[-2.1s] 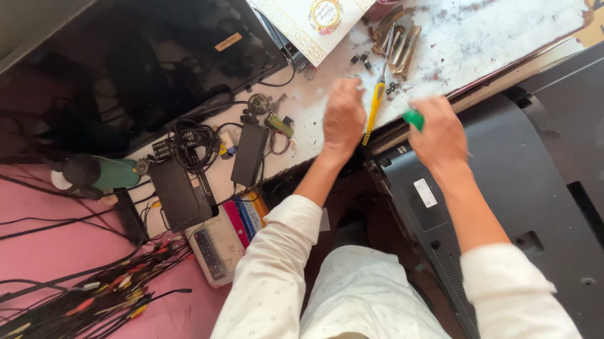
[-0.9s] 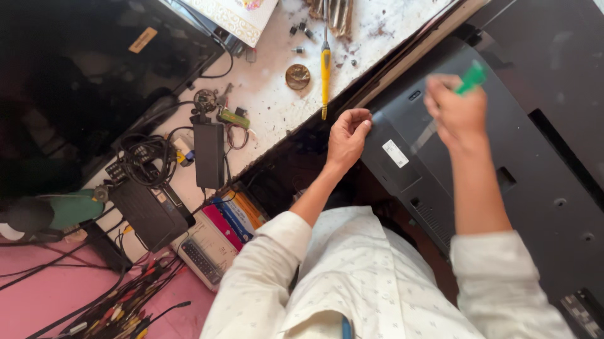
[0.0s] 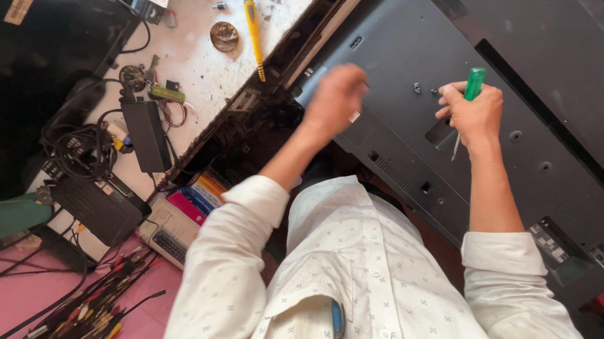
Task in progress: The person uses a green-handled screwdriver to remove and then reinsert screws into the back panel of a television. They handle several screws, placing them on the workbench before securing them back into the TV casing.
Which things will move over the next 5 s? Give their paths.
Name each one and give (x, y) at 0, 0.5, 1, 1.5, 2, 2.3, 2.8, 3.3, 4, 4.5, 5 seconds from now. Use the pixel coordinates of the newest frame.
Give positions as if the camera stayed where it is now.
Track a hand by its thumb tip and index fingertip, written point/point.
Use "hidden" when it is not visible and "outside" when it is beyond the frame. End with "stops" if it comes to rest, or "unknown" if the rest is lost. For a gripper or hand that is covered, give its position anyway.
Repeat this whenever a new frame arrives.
green-handled screwdriver: (469, 100) (497, 131) (464, 113) (451, 110) (428, 109) (398, 100) (289, 90) (258, 83) (260, 88) (252, 88) (245, 89)
small dark screw: hidden (404, 117) (394, 112) (386, 109) (375, 107) (342, 108) (254, 102) (238, 97) hidden hidden hidden
left hand: (361, 86)/(361, 78) (400, 116)/(401, 111) (389, 113)/(391, 110) (381, 110)/(382, 106) (371, 108)/(373, 103) (348, 106)/(348, 93) (296, 108)/(262, 99) (297, 108)/(273, 101) (299, 107)/(269, 100) (299, 107)/(271, 100) (288, 104)/(248, 94)
right hand: (444, 88)/(442, 90) (504, 122)/(524, 119) (470, 106)/(493, 102) (454, 106)/(480, 99) (422, 103)/(473, 82) (395, 96)/(434, 83) (285, 91)/(301, 71) (254, 85)/(256, 64) (253, 93)/(259, 68) (264, 86)/(253, 65) (243, 90)/(256, 86)

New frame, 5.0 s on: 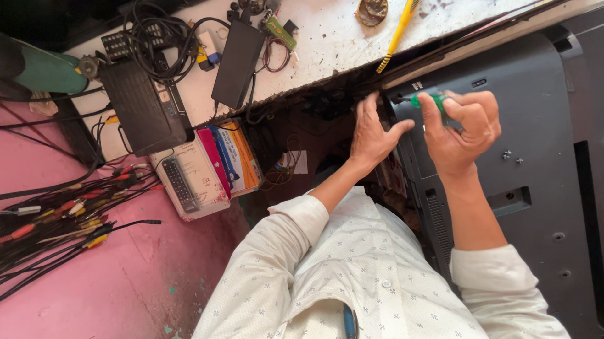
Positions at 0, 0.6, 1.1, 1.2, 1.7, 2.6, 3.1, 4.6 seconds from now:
green-handled screwdriver: (423, 100) (431, 101) (428, 110) (428, 107) (435, 95) hidden hidden (561, 116)
left hand: (412, 124)/(376, 92) (406, 101)/(421, 87) (409, 103)/(415, 95) (406, 102)/(417, 94) (407, 100)/(409, 100) (422, 116)/(403, 84) (426, 117)/(401, 88) (455, 133)/(440, 89)
right hand: (417, 98)/(441, 105) (415, 103)/(437, 78) (416, 101)/(430, 93) (417, 102)/(433, 86) (418, 102)/(448, 80) (441, 98)/(458, 94) (441, 92)/(459, 97) (545, 112)/(559, 115)

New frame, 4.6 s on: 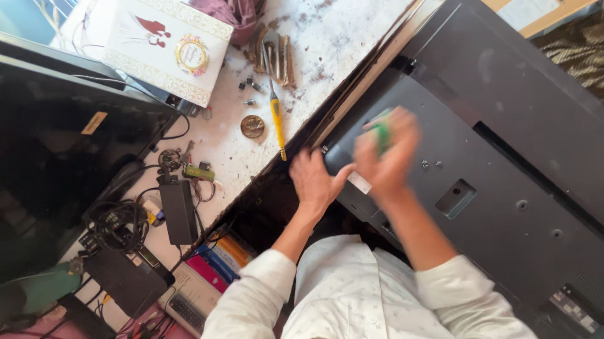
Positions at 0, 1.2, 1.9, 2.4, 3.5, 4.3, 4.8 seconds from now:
green-handled screwdriver: (379, 130) (465, 161) (444, 181) (486, 156) (483, 152) (478, 107) (448, 84)
small dark screw: (439, 164) (439, 164) (423, 147) (413, 134) (420, 135) (431, 92) (420, 82)
left hand: (349, 168)/(317, 146) (370, 149)/(350, 118) (417, 172)/(423, 174) (405, 128)/(413, 128) (413, 129)/(421, 130) (410, 115)/(405, 108) (402, 123)/(398, 114)
right hand: (370, 133)/(375, 131) (453, 166)/(460, 156) (429, 183)/(432, 174) (491, 154)/(522, 157) (480, 150)/(518, 153) (472, 109)/(516, 105) (438, 82)/(467, 74)

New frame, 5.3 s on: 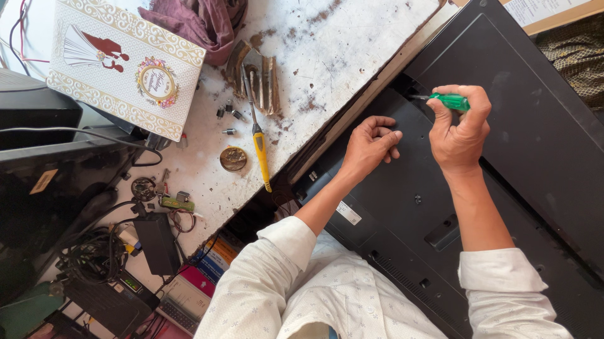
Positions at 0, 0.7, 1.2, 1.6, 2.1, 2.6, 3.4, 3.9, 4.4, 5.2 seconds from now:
green-handled screwdriver: (441, 100) (436, 94) (435, 95) (420, 94) (419, 98) (445, 97) (454, 102) (454, 100) (454, 99) (458, 103)
left hand: (399, 133)/(394, 123) (396, 144)/(391, 132) (367, 189)/(363, 176) (230, 177)/(225, 168) (331, 191)/(332, 184) (422, 104)/(423, 84) (379, 143)/(384, 131) (374, 182)/(378, 174) (409, 204)/(431, 200) (409, 196)/(423, 194)
right hand: (430, 97)/(457, 91) (440, 94)/(459, 69) (426, 90)/(443, 74) (405, 104)/(419, 92) (428, 92)/(447, 100) (440, 90)/(464, 99) (455, 87)/(481, 101) unknown

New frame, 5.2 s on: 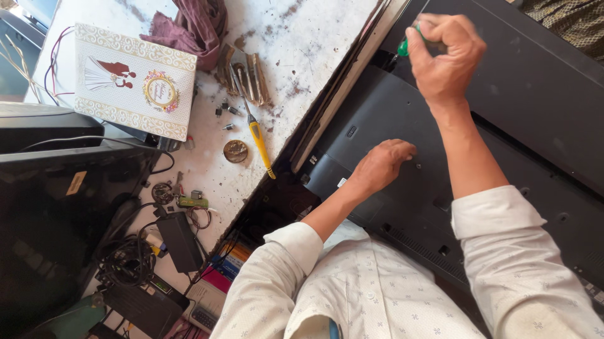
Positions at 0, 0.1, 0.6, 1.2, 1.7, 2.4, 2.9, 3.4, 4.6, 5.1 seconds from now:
green-handled screwdriver: (405, 48) (408, 50) (396, 46) (419, 31) (587, 178) outside outside outside outside hidden
small dark screw: hidden hidden (382, 144) (376, 139) (467, 162) outside outside outside hidden hidden
left hand: (401, 157)/(413, 150) (396, 154)/(409, 148) (377, 142)/(380, 140) (370, 135)/(374, 131) (458, 158)/(470, 156) outside outside outside outside (534, 181)/(534, 170)
right hand: (412, 27)/(427, 36) (408, 26)/(427, 36) (399, 27)/(424, 39) (399, 26)/(437, 4) (600, 167)/outside outside outside outside outside unknown

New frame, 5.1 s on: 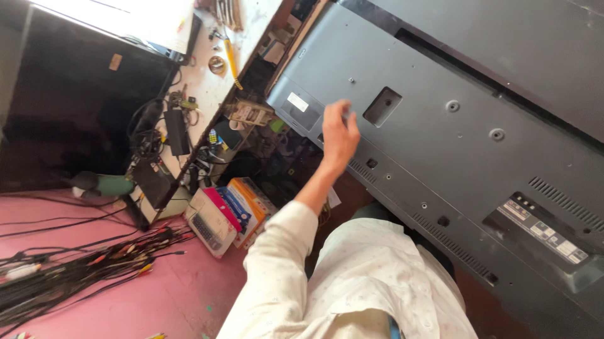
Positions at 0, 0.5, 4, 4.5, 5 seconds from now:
small dark screw: (352, 81) hidden (444, 161) (440, 162) (444, 166)
left hand: (353, 113)/(349, 101) (286, 60)/(286, 63) (435, 158)/(435, 158) (431, 160)/(431, 159) (434, 164)/(433, 163)

